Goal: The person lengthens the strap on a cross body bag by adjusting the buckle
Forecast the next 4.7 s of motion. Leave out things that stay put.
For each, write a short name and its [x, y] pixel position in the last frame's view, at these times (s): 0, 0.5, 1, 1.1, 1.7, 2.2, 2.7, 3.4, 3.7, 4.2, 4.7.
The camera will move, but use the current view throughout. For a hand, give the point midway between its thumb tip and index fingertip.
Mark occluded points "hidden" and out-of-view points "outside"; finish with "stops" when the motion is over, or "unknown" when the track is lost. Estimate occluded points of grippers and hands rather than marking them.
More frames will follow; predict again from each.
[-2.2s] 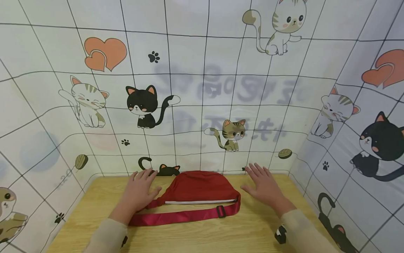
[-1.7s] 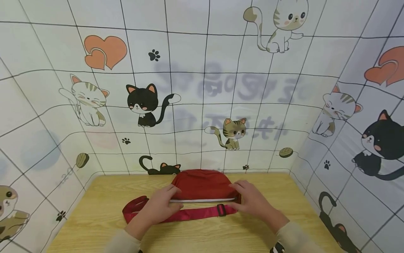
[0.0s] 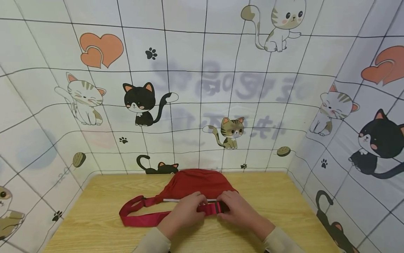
left hand: [209, 211] [207, 204] [207, 202] [208, 202] [212, 201] [205, 205] [211, 203] [207, 205] [211, 204] [206, 206] [208, 206]

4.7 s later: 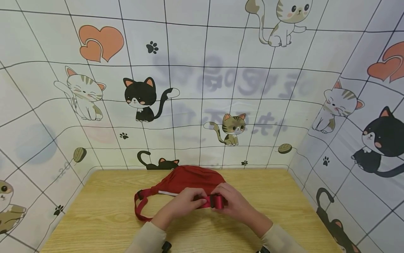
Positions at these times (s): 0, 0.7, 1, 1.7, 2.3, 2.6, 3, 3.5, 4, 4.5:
right hand: [214, 203] [216, 202] [217, 202] [215, 201] [215, 202] [215, 202] [221, 199] [223, 201] [223, 202] [231, 200]

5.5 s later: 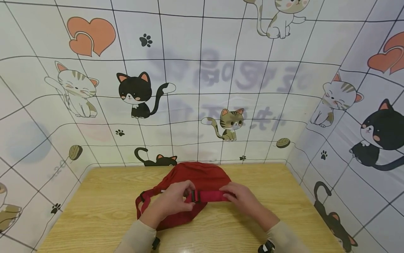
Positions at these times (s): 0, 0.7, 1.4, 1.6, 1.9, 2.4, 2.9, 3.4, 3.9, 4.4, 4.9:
right hand: [224, 193] [218, 196] [205, 199] stops

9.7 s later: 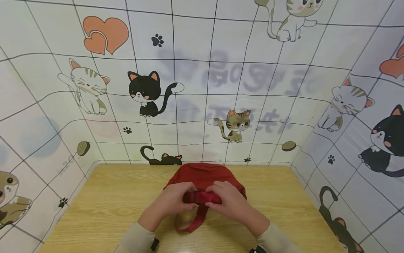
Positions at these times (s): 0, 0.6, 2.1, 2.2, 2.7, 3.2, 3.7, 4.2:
left hand: [198, 201] [193, 200] [187, 202] stops
right hand: [209, 200] [219, 197] [239, 200] [233, 199] [211, 199] [221, 199] [236, 200] [209, 199]

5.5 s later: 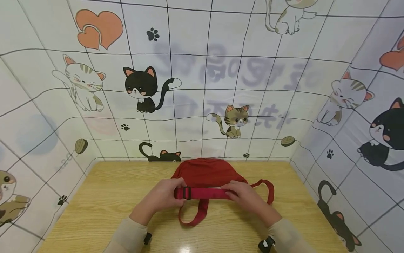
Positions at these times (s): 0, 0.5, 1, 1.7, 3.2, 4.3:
right hand: [226, 192] [204, 193] [191, 195] [195, 193] [198, 192] [194, 192]

